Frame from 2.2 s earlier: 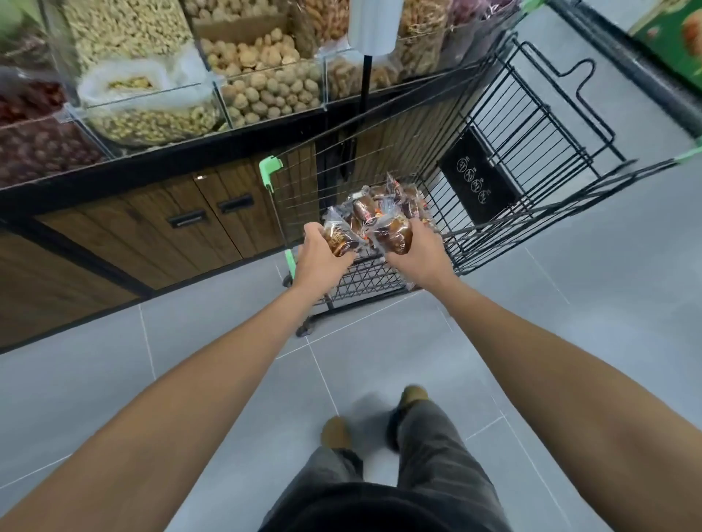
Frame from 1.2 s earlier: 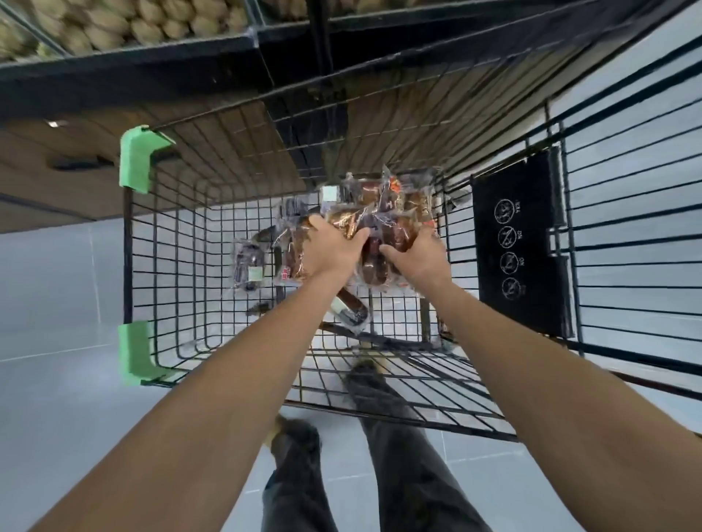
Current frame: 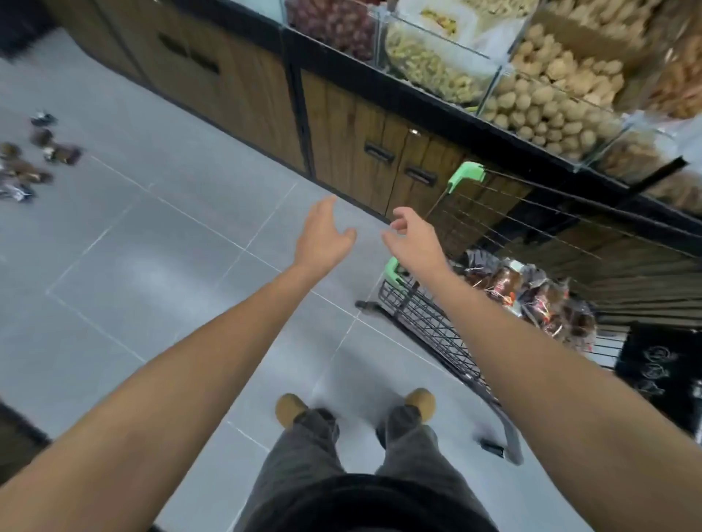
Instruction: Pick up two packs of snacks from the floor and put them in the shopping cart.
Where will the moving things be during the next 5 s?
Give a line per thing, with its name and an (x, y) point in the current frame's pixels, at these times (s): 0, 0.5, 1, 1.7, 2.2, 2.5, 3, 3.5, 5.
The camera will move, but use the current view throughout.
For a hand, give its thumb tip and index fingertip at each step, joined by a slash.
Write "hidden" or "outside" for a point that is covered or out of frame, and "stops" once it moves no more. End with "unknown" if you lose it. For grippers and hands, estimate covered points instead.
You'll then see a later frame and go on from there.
dark snack pack in clear wrapper: hidden (17, 190) (17, 190) (17, 190) (17, 190) (17, 190) (17, 190) (17, 190) outside
left hand: (352, 228)/(332, 198) (85, 238)/(53, 215) outside outside outside outside outside outside outside
right hand: (384, 234)/(394, 214) (113, 219)/(120, 200) outside outside outside outside outside outside outside

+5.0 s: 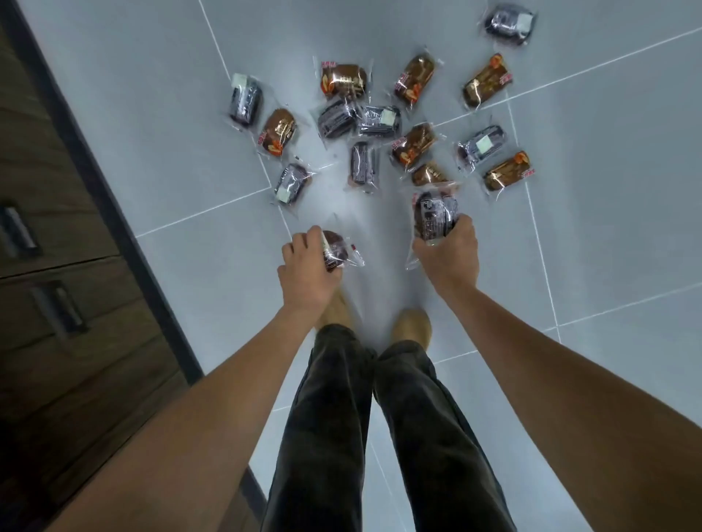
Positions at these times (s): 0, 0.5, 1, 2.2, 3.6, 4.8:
dark snack pack in clear wrapper: (335, 250) (534, 302) hidden hidden outside outside
dark snack pack in clear wrapper: (434, 215) outside hidden hidden outside outside
left hand: (337, 267)/(318, 234) (538, 355)/(483, 237) unknown
right hand: (416, 239)/(450, 224) outside unknown

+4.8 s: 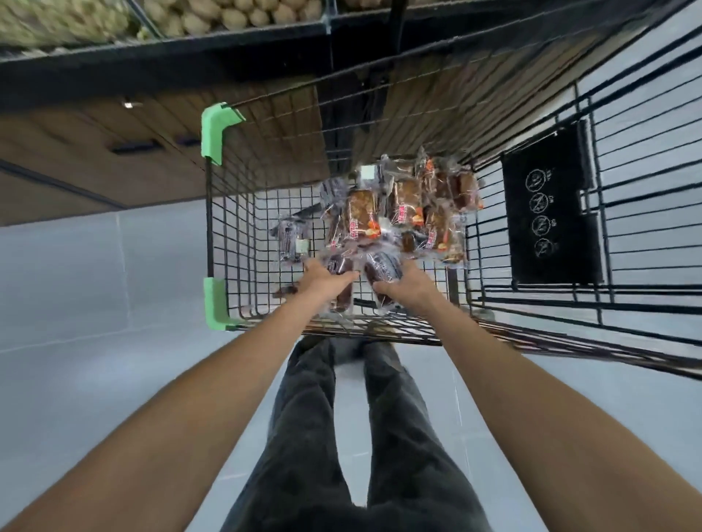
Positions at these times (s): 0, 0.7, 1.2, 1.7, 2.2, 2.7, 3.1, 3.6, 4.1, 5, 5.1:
dark snack pack in clear wrapper: (340, 274) (330, 288) (299, 311) hidden hidden hidden hidden hidden hidden hidden hidden
dark snack pack in clear wrapper: (383, 272) (360, 283) (338, 314) hidden hidden hidden hidden hidden hidden hidden hidden
left hand: (363, 273)/(324, 254) (354, 278)/(323, 274) (228, 289)/(202, 268) outside outside outside outside outside outside outside outside
right hand: (371, 286)/(392, 268) (363, 283)/(370, 272) (263, 290)/(266, 258) outside outside outside outside outside outside outside outside

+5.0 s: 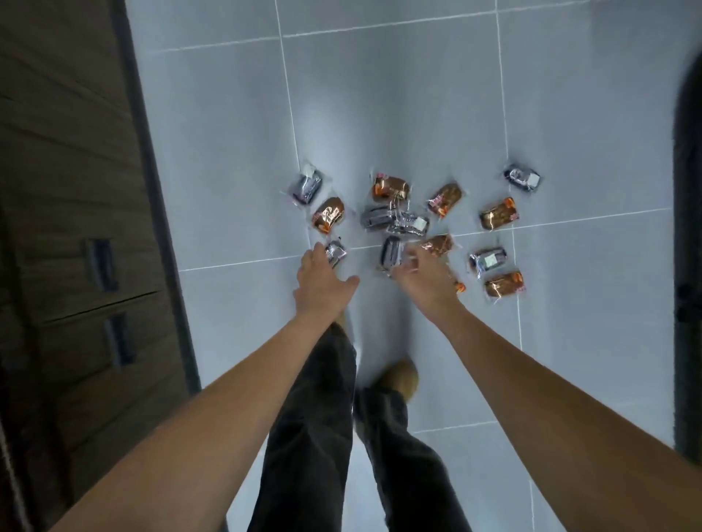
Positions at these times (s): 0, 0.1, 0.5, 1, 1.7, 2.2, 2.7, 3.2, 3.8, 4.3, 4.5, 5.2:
dark snack pack in clear wrapper: (335, 253) (335, 253) (335, 253) (339, 254) (437, 269) outside outside outside outside outside outside outside
dark snack pack in clear wrapper: (392, 252) (392, 252) (392, 252) (392, 251) (518, 300) outside outside outside outside outside outside outside
left hand: (356, 274)/(318, 242) (355, 270)/(323, 245) (349, 264)/(323, 240) (344, 262)/(328, 249) (447, 291)/(422, 256) outside outside outside outside outside outside outside
right hand: (395, 267)/(398, 253) (393, 262)/(400, 250) (379, 256)/(402, 248) (383, 256)/(405, 249) (504, 309)/(538, 299) outside outside outside outside outside outside outside

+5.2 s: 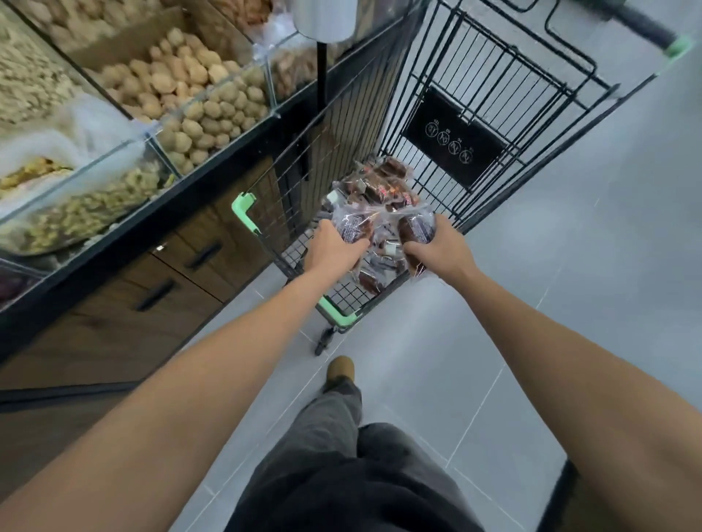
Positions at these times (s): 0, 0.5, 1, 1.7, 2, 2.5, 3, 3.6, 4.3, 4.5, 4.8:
dark snack pack in clear wrapper: (352, 225) (369, 162) (372, 171) (359, 182) (348, 190) hidden hidden hidden hidden hidden hidden
dark snack pack in clear wrapper: (417, 234) (422, 157) (403, 160) (386, 162) (369, 164) hidden hidden hidden hidden hidden hidden
left hand: (367, 239)/(334, 227) (386, 165)/(349, 167) (388, 164)/(364, 184) (381, 185)/(357, 193) (363, 189)/(337, 197) (251, 308)/(195, 334) outside outside unknown
right hand: (406, 244)/(423, 226) (413, 170)/(422, 159) (401, 170)/(404, 162) (387, 176)/(387, 153) (374, 176)/(367, 156) (261, 300)/(232, 275) outside outside unknown

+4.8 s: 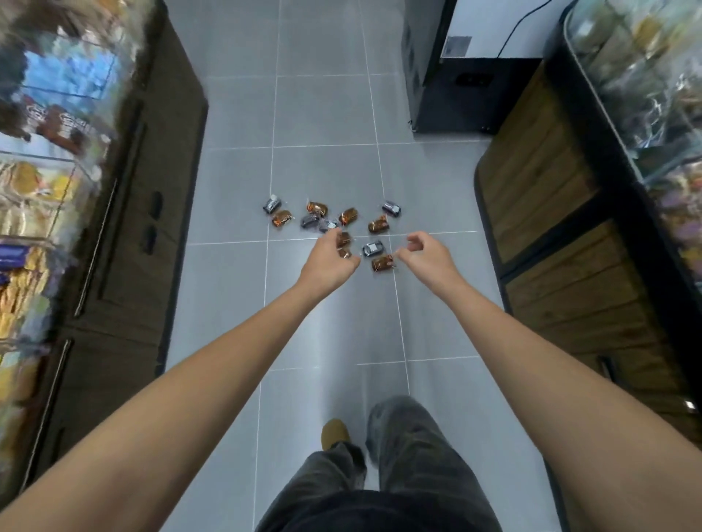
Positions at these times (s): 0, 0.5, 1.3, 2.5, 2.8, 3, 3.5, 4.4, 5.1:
brown cake pack with orange print: (344, 253) (344, 253) (344, 253) (364, 242) (382, 214) (396, 194) (443, 192) outside outside
brown cake pack with orange print: (382, 263) (382, 263) (382, 263) (386, 258) (399, 233) (414, 216) (457, 238) outside outside
left hand: (358, 254)/(343, 228) (380, 166)/(365, 153) (364, 239)/(352, 232) (368, 248)/(362, 237) (385, 224)/(382, 210) (398, 204)/(399, 189) (436, 206)/(453, 189) outside outside
right hand: (399, 248)/(403, 238) (410, 160)/(410, 156) (383, 236)/(387, 235) (383, 252)/(393, 247) (394, 226)/(418, 219) (408, 210)/(439, 204) (449, 221)/(490, 237) outside outside

